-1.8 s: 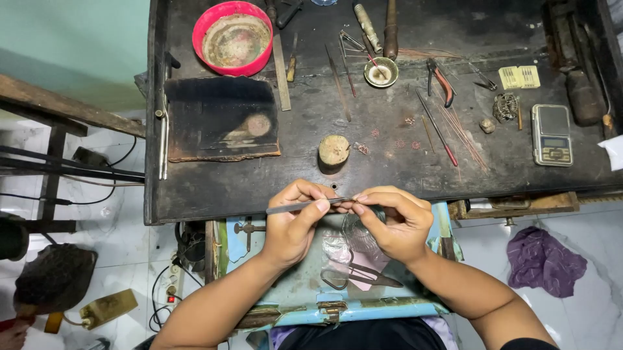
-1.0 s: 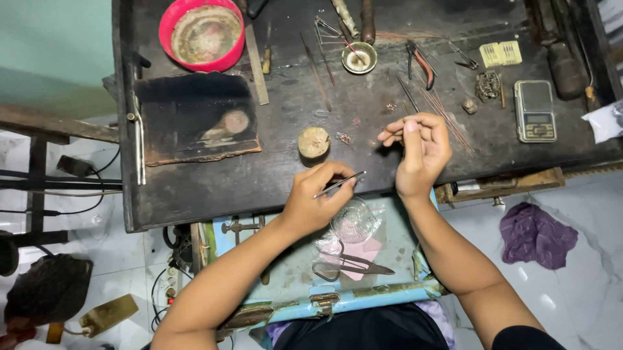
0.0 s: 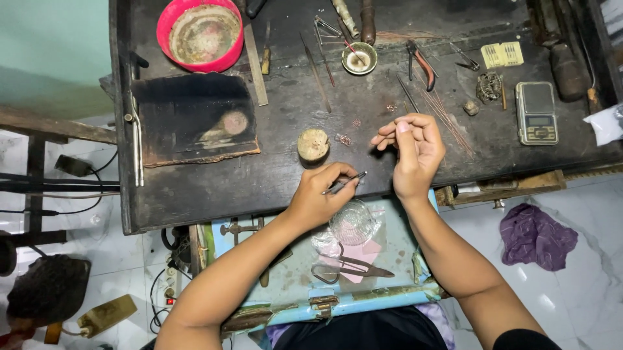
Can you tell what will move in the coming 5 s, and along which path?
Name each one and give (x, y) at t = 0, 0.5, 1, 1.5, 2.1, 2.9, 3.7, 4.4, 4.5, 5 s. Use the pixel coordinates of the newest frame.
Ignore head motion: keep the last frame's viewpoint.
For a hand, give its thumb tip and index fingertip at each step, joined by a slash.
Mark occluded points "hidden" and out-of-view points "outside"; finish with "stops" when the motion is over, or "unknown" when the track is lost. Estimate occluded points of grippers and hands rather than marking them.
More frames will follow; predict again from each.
metal tweezers: (344, 184) (346, 188) (331, 183) (319, 184) (304, 185) (301, 204) (292, 189) (295, 191) (295, 191) (331, 194)
tiny copper wire piece: (365, 173) (364, 173) hidden hidden (346, 162) (346, 181) (340, 180) (342, 182) (342, 182) (359, 180)
left hand: (356, 181)/(355, 177) (357, 184)/(359, 180) (340, 173)/(339, 171) (332, 173)/(328, 173) (323, 178)/(318, 175) (324, 196)/(315, 196) (316, 180)/(312, 182) (319, 184)/(314, 182) (318, 183)/(314, 183) (346, 187)/(344, 189)
right hand: (405, 124)/(400, 123) (403, 123)/(399, 122) (361, 142)/(358, 134) (355, 142)/(350, 136) (352, 154)/(350, 155) (352, 180)/(367, 173) (340, 182)/(348, 179) (343, 183)/(348, 183) (343, 182)/(348, 182) (464, 128)/(444, 126)

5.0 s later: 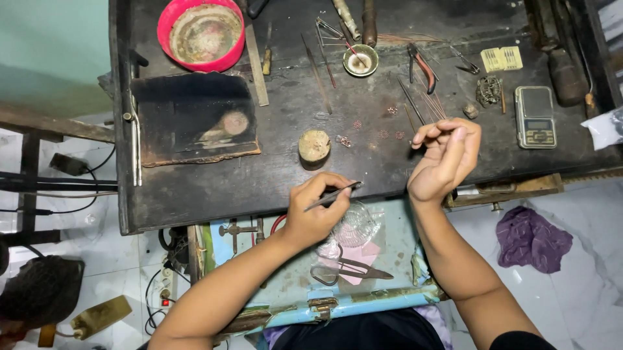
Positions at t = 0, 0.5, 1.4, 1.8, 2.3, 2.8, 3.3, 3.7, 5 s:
metal tweezers: (332, 195) (345, 190) (347, 193) (348, 194) (336, 182) (324, 184) (322, 183) (309, 189) (306, 200)
tiny copper wire piece: (360, 182) (367, 174) (366, 173) (367, 174) hidden hidden hidden (349, 167) (350, 177)
left hand: (348, 188)/(345, 191) (355, 185)/(354, 184) (359, 187)/(358, 186) (359, 186)/(358, 184) (346, 174)/(345, 172) (334, 176)/(331, 175) (330, 175)/(329, 173) (326, 181)/(320, 182) (326, 193)/(319, 192)
right hand: (466, 131)/(446, 129) (458, 128)/(437, 128) (450, 128)/(429, 128) (448, 128)/(426, 129) (390, 128)/(393, 126) (358, 147)/(355, 142) (357, 141)/(356, 140) (360, 159)/(360, 159) (357, 177)/(375, 176)

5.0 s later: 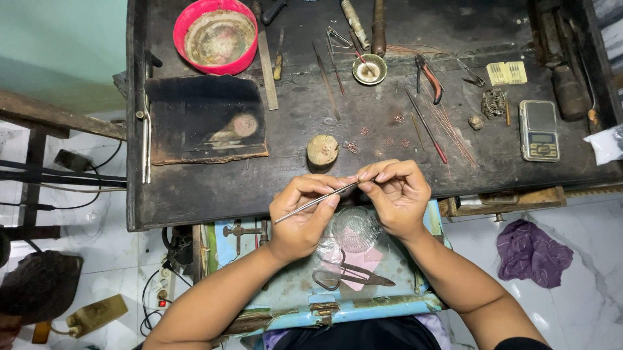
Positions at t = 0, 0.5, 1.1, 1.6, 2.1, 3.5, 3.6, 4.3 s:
metal tweezers: (315, 201) (313, 196) (353, 195) (355, 197) (355, 200) (358, 203) (358, 203) (352, 191)
tiny copper wire piece: (358, 181) (358, 181) (374, 180) stops
left hand: (336, 195)/(329, 194) (335, 190)/(328, 190) (364, 190)/(362, 189) (366, 190)/(364, 190) (367, 193)/(366, 193) (369, 197)/(367, 196) (370, 196)/(368, 196) (364, 187)/(364, 184)
right hand: (365, 182)/(383, 181) (361, 185)/(381, 180) (436, 138)/(425, 136) (431, 139)/(421, 137) (431, 139)/(418, 136) (428, 138)/(416, 136) stops

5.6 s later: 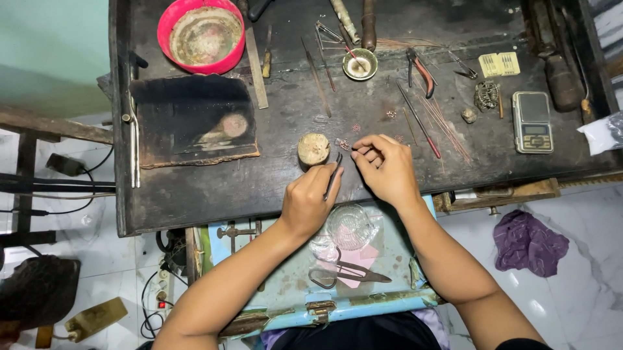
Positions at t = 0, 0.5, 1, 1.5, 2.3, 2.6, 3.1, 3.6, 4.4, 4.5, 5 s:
metal tweezers: (333, 177) (333, 179) (335, 174) (335, 172) (336, 168) (336, 168) (305, 178) (301, 181) (306, 178) stops
tiny copper wire piece: hidden hidden hidden hidden hidden hidden (354, 159) (348, 176) (352, 177) (352, 177) (347, 182)
left hand: (341, 170)/(339, 169) (339, 170)/(338, 168) (342, 167)/(337, 167) (342, 165)/(337, 166) (341, 165)/(337, 165) (340, 165)/(337, 165) (319, 171)/(322, 173) (313, 175)/(317, 178) (310, 174)/(314, 176) (310, 174)/(315, 176) (313, 177)/(318, 181)
right hand: (357, 155)/(356, 147) (359, 155)/(357, 148) (358, 156)/(356, 147) (358, 156)/(356, 147) (357, 156)/(356, 147) (357, 157)/(356, 147) (363, 150)/(358, 148) (349, 178)/(352, 176) (353, 178)/(357, 177) (353, 179)/(358, 176) (350, 187)/(351, 184)

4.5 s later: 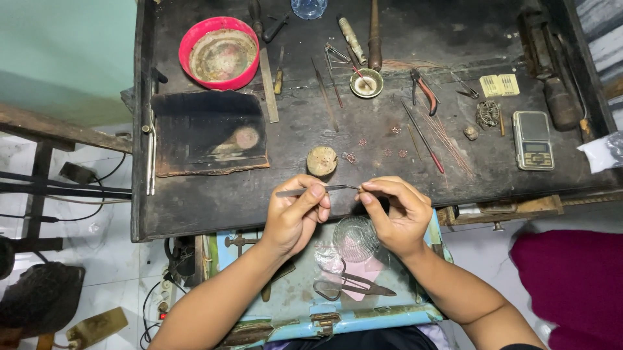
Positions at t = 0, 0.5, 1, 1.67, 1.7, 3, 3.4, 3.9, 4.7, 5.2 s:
metal tweezers: (314, 190) (316, 193) (309, 193) (313, 225) (313, 225) (321, 212) (356, 211) stops
tiny copper wire piece: (359, 189) (355, 194) (363, 201) (360, 206) (360, 206) hidden (372, 192) stops
left hand: (319, 185)/(324, 188) (322, 188)/(326, 192) (315, 193)/(325, 182) (344, 222)/(336, 218) (343, 222)/(336, 219) (347, 205)/(337, 208) (366, 200)/(361, 205) stops
right hand: (361, 190)/(365, 188) (358, 198)/(359, 196) (364, 200)/(364, 198) (361, 203)/(365, 202) (361, 203)/(365, 203) (371, 185)/(373, 181) (412, 149)/(397, 155) (416, 151)/(396, 155) stops

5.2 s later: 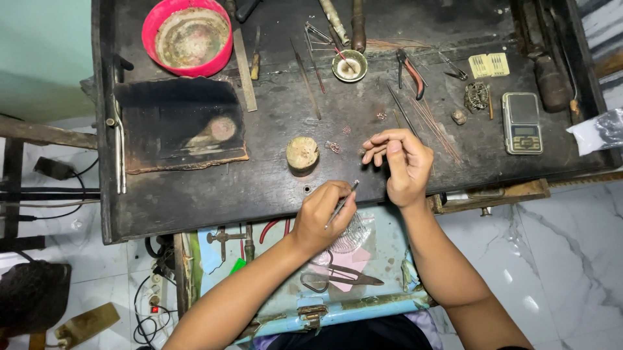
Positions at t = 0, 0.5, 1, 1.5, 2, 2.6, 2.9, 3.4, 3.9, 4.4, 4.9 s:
metal tweezers: (341, 205) (332, 184) (332, 179) (332, 179) (302, 185) (303, 189) (305, 190) (311, 195) (316, 195) (336, 195) (337, 196)
left hand: (353, 194)/(349, 198) (339, 174)/(339, 171) (338, 173)/(337, 171) (337, 173)/(337, 172) (315, 179)/(316, 183) (317, 183)/(316, 184) (322, 183)/(319, 184) (329, 187)/(322, 187) (332, 188)/(325, 187) (349, 194)/(344, 193) (348, 193)/(343, 193)
right hand: (395, 140)/(375, 145) (360, 144)/(359, 144) (358, 147)/(355, 146) (358, 148)/(355, 147) (355, 179)/(355, 173) (358, 178)/(362, 177) (356, 178)/(362, 178) (356, 176)/(363, 177) (365, 174)/(371, 169) (414, 148)/(396, 148) (410, 147)/(394, 148)

